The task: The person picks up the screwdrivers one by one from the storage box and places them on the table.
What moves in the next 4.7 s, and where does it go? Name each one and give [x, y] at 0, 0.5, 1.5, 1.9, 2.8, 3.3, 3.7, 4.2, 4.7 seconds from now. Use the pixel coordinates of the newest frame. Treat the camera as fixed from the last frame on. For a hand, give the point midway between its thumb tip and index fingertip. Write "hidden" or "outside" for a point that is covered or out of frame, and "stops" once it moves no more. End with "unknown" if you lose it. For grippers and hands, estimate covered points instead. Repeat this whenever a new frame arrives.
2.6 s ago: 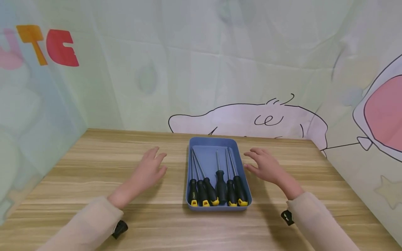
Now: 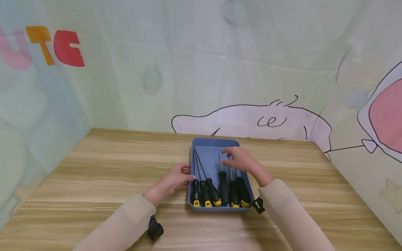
black and yellow screwdriver: [210, 183] [210, 183] [210, 183] [210, 183] [209, 183] [208, 181] [210, 180] [211, 177] [213, 170]
right hand: [213, 157] [206, 159] [196, 168] [196, 172] [196, 175] [194, 173] [196, 171] [198, 167] [200, 159]

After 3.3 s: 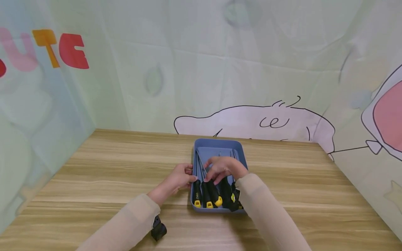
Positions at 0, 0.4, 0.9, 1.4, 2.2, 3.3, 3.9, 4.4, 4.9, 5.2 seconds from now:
black and yellow screwdriver: [210, 182] [212, 181] [214, 178] [216, 171] [226, 167] [243, 163] [253, 165] [260, 168] [264, 173] [266, 177]
right hand: [196, 174] [198, 172] [200, 168] [203, 160] [213, 156] [229, 152] [240, 154] [247, 157] [250, 162] [252, 166]

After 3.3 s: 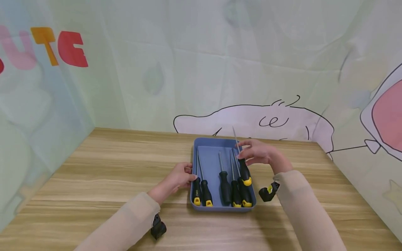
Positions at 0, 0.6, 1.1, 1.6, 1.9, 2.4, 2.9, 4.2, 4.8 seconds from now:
black and yellow screwdriver: [242, 162] [252, 164] [259, 167] [263, 172] [265, 176] [265, 179] [264, 183] [261, 182] [260, 181]
right hand: [229, 151] [239, 153] [246, 156] [250, 161] [251, 165] [252, 168] [250, 172] [248, 170] [249, 167]

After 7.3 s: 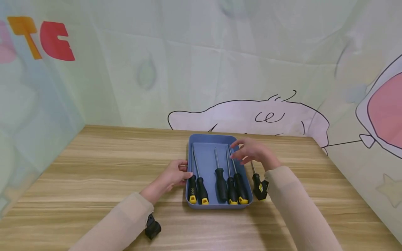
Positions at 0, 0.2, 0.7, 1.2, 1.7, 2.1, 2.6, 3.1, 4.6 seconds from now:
right hand: [223, 152] [220, 152] [212, 153] [204, 156] [198, 159] [193, 161] [190, 161] [188, 162] [187, 171]

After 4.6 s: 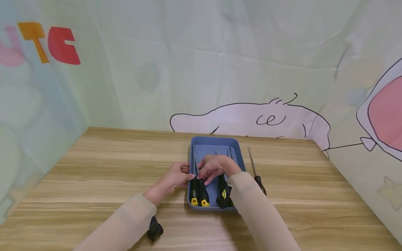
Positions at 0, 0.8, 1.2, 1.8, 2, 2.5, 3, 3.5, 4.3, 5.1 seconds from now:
black and yellow screwdriver: [200, 182] [202, 179] [204, 177] [206, 173] [208, 172] [209, 172] [212, 170] [216, 170] [225, 169] [238, 168]
right hand: [190, 173] [191, 169] [192, 167] [195, 162] [196, 162] [197, 161] [200, 160] [203, 158] [212, 157] [225, 157]

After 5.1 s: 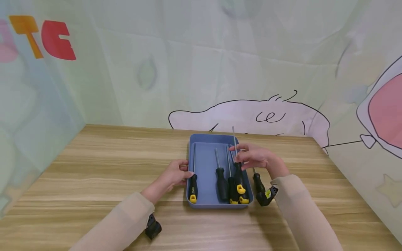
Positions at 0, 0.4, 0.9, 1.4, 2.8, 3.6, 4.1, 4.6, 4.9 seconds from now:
black and yellow screwdriver: [237, 166] [245, 166] [253, 168] [257, 172] [268, 179] [266, 179] stops
right hand: [224, 154] [231, 155] [239, 157] [243, 160] [254, 168] stops

